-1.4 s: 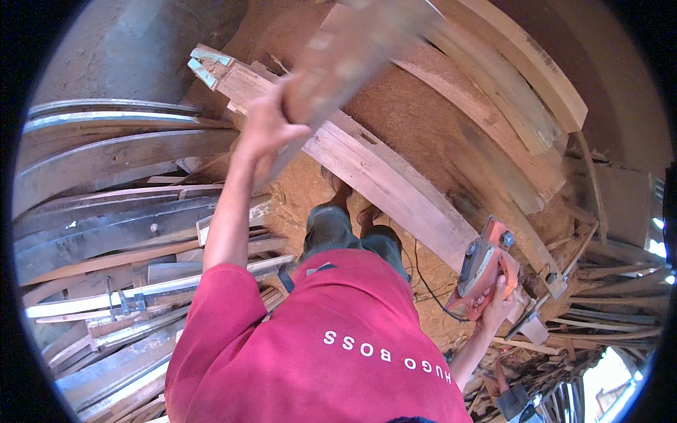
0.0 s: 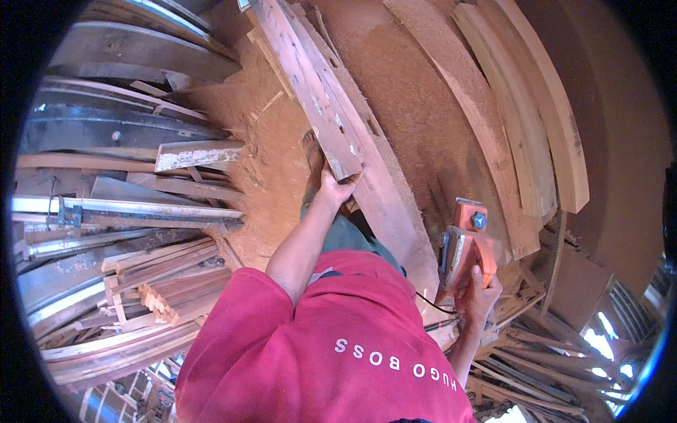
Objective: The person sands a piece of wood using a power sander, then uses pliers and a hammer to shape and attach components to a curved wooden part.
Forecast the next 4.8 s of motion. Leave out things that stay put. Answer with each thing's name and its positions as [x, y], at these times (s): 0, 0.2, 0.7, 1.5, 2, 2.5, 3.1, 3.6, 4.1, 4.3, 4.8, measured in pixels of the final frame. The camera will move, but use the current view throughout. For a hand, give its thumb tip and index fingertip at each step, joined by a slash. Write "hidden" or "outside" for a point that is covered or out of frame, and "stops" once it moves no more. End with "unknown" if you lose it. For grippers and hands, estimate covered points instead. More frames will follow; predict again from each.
orange electric planer: [468, 249] [468, 249] [463, 244] [465, 241] [413, 212] [381, 215] [347, 125] [372, 186] [343, 115] [380, 199] [338, 115]
long reddish wooden beam: [307, 79] [314, 81] [214, 57] [295, 119] [337, 111] [316, 76] stops
left hand: [327, 157]/[349, 154] [332, 158]/[349, 152] [213, 109]/[284, 79] [298, 147]/[355, 130] [338, 171]/[359, 182] [309, 158]/[338, 164] [309, 159]/[339, 165] [307, 158]/[336, 169] stops
right hand: [477, 267]/[475, 274] [473, 266]/[476, 264] [475, 253]/[474, 257] [481, 255]/[478, 265] [439, 236]/[420, 237] [395, 246]/[390, 242] [353, 130]/[356, 104] [384, 217]/[380, 222] [351, 115]/[351, 109] [394, 229]/[389, 233] [347, 121]/[348, 109]

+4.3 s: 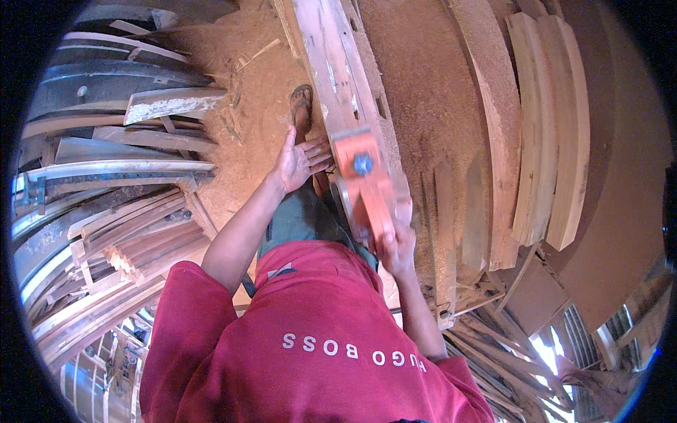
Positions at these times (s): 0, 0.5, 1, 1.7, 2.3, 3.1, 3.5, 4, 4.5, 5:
orange electric planer: [369, 194] [344, 100] [360, 179] [325, 31] outside [325, 23] outside outside [316, 22] outside
left hand: [291, 125]/[322, 141] [291, 124]/[322, 140] [283, 114]/[318, 125] [305, 121]/[314, 123] [329, 110]/[324, 93] [275, 91]/[274, 90] [317, 75]/[305, 48] [323, 56]/[305, 37] [319, 151]/[322, 125] [326, 98]/[311, 80]
right hand: [382, 234]/[373, 230] [356, 112]/[357, 91] [374, 216]/[366, 208] [336, 46]/[329, 66] outside [338, 36]/[333, 62] outside unknown

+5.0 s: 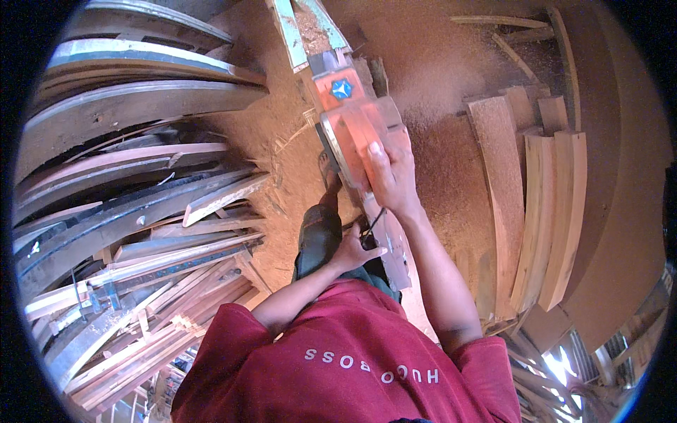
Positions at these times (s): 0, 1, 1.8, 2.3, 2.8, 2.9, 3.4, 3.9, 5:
orange electric planer: [358, 129] [392, 234] [403, 290] [388, 239] [363, 153] [357, 134] [332, 77] [418, 268] [404, 308]
long reddish wooden beam: [379, 217] [379, 217] [379, 217] [379, 217] [379, 217] [379, 217] [379, 217] [379, 217] [365, 178]
left hand: [386, 253]/[368, 221] [356, 283]/[363, 266] [345, 229]/[358, 217] [346, 226]/[359, 225] [380, 249]/[371, 221] [380, 245]/[371, 219] [381, 247]/[373, 220] [335, 217]/[338, 207] [369, 181]/[355, 142]
right hand: [369, 147]/[363, 140] [400, 236]/[396, 216] [413, 313]/[406, 306] [403, 264]/[394, 262] [375, 174]/[371, 163] [366, 151]/[363, 145] [332, 45]/[331, 48] [440, 279]/[431, 265] [409, 332]/[407, 320]

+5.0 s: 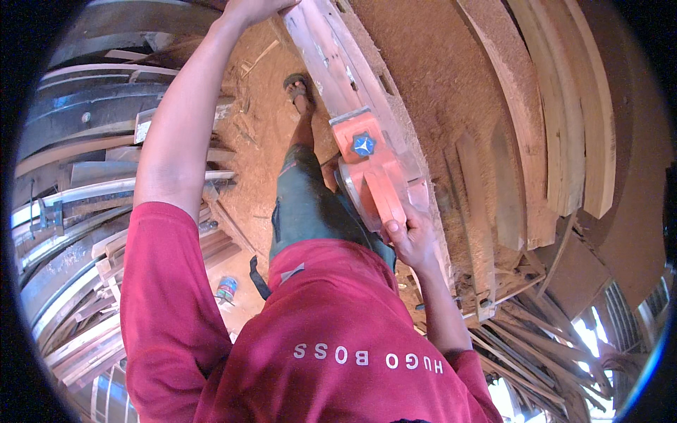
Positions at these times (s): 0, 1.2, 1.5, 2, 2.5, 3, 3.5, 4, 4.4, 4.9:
orange electric planer: [373, 179] [292, 3] outside outside hidden [415, 32] [483, 285] [501, 251] [500, 250] [504, 260]
long reddish wooden beam: [326, 61] [314, 38] [314, 38] [314, 38] [314, 38] [314, 38] [294, 13] [288, 48] outside outside
left hand: [294, 0]/outside [246, 153]/[243, 152] [233, 127]/[233, 132] [218, 92]/[223, 99] [207, 79]/[216, 88] [302, 94]/[301, 99] [363, 106]/[317, 93] [220, 232]/[285, 191] [191, 240]/[246, 161] [195, 253]/[259, 172]
right hand: [384, 221]/[384, 211] [290, 2]/[302, 16] outside outside unknown

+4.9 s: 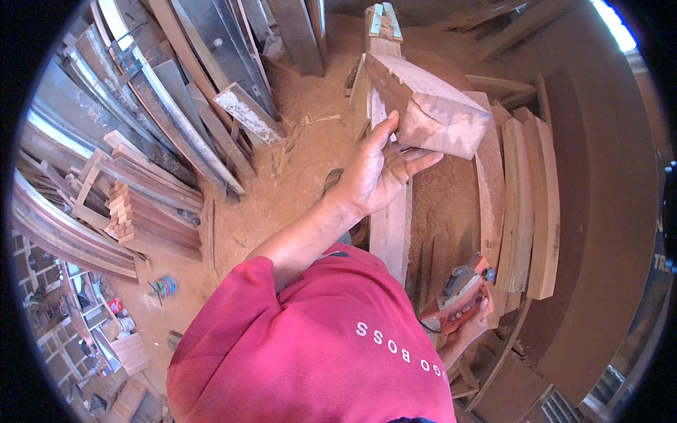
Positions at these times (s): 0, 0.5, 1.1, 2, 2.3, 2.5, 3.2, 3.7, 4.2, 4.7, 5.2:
orange electric planer: [463, 299] [464, 294] [462, 295] [459, 293] [458, 294] [459, 294] [456, 294] [453, 293] [454, 294] [452, 295] [445, 301]
long reddish wooden beam: [423, 100] [411, 92] [401, 91] [398, 89] [380, 83] [389, 85] [399, 87] [409, 84] [422, 84] [414, 108] [390, 125]
left hand: [390, 114]/[417, 115] [368, 105]/[405, 107] [361, 104]/[395, 100] [347, 98]/[399, 103] [334, 91]/[376, 92] [342, 88]/[386, 90] [346, 87]/[395, 94] [341, 86]/[400, 98] [345, 82]/[416, 100] [376, 102]/[416, 131] [383, 196]/[361, 186]
right hand: [488, 300]/[476, 299] [487, 298]/[475, 300] [482, 298]/[470, 299] [477, 298]/[464, 301] [477, 298]/[466, 302] [475, 296]/[464, 300] [473, 296]/[462, 299] [471, 294]/[461, 293] [472, 295]/[459, 300] [472, 296]/[461, 296] [463, 302]/[453, 302]

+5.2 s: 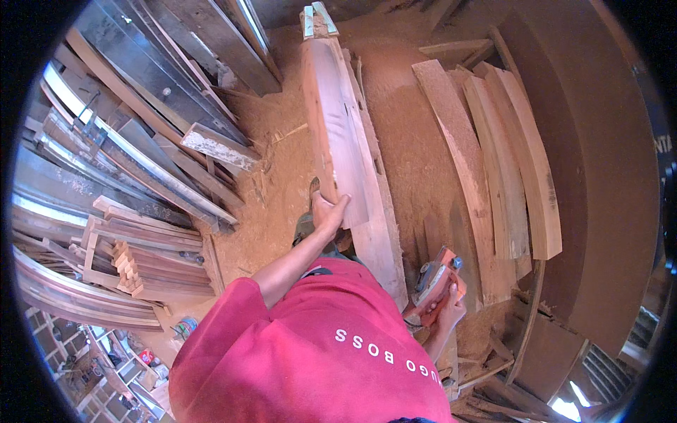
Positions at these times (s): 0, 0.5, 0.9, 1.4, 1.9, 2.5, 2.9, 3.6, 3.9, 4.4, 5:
orange electric planer: [436, 288] [439, 283] [413, 237] [354, 215] [349, 178] [328, 58] [321, 23] [356, 217] [354, 199] [341, 99] [325, 32]
long reddish wooden beam: [334, 127] [349, 117] [347, 117] [341, 114] stops
left hand: [347, 197]/[326, 193] [374, 193]/[338, 173] [348, 155]/[331, 155] [259, 227]/[257, 229] [258, 206]/[258, 212] [245, 159]/[247, 170] [240, 161]/[241, 174] [264, 202]/[267, 211] [261, 203]/[264, 210] [247, 168]/[252, 179] [246, 156]/[252, 168]
right hand: [454, 286]/[446, 287] [454, 287]/[445, 294] [418, 253]/[410, 258] [357, 240]/[361, 234] [348, 195]/[351, 193] [330, 54]/[333, 68] [321, 7]/[327, 17] [355, 242]/[359, 241] [353, 222]/[355, 224] [340, 106]/[345, 112] [324, 22]/[329, 35]

